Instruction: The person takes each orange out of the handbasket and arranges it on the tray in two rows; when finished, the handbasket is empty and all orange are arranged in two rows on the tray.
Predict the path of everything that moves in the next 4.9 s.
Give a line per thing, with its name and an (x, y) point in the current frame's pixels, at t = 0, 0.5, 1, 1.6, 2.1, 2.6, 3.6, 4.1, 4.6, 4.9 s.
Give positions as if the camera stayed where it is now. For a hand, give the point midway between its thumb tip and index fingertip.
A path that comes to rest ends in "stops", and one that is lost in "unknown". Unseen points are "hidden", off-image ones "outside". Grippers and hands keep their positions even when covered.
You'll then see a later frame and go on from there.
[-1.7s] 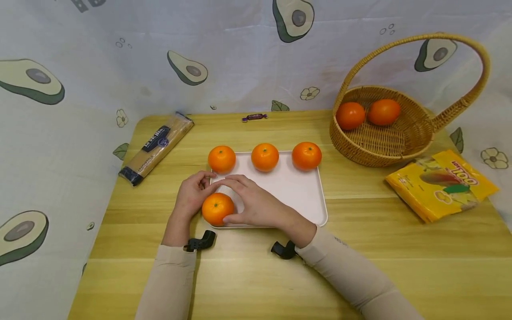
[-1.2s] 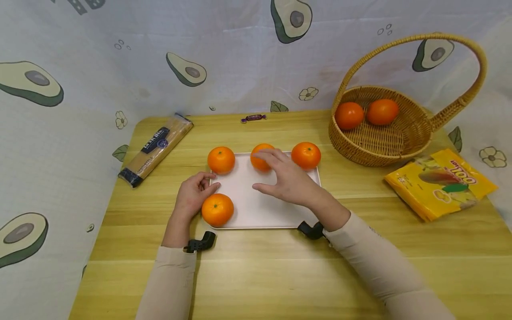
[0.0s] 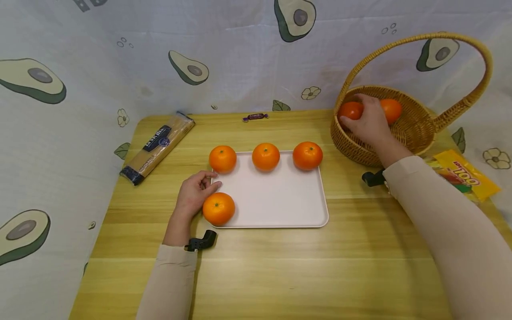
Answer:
orange: (352, 114) (349, 112) (350, 113) (355, 108) (365, 112) (356, 135) (318, 172) (283, 192) (265, 197) (263, 208)
right hand: (360, 103) (359, 107) (359, 107) (364, 100) (374, 103) (366, 129) (327, 173) (293, 193) (274, 199) (271, 210)

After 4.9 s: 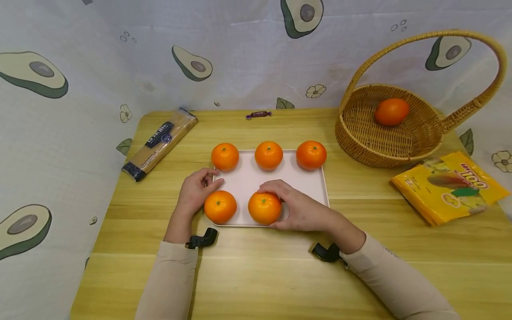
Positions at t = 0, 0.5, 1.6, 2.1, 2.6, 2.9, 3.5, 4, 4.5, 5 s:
right hand: (273, 210) (278, 213) (295, 189) (349, 143) (387, 119) (393, 112) (398, 108) (395, 109) (396, 108) (401, 104)

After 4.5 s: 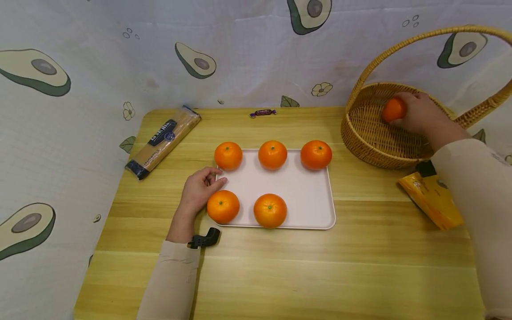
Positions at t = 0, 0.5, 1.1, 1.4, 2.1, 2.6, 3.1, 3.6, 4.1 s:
orange: (397, 109) (402, 106) (397, 115) (384, 128) (352, 170) (329, 186) (325, 200) (325, 209) hidden
right hand: (406, 107) (411, 103) (407, 117) (391, 130) (361, 173) (340, 189) (333, 201) (334, 210) unknown

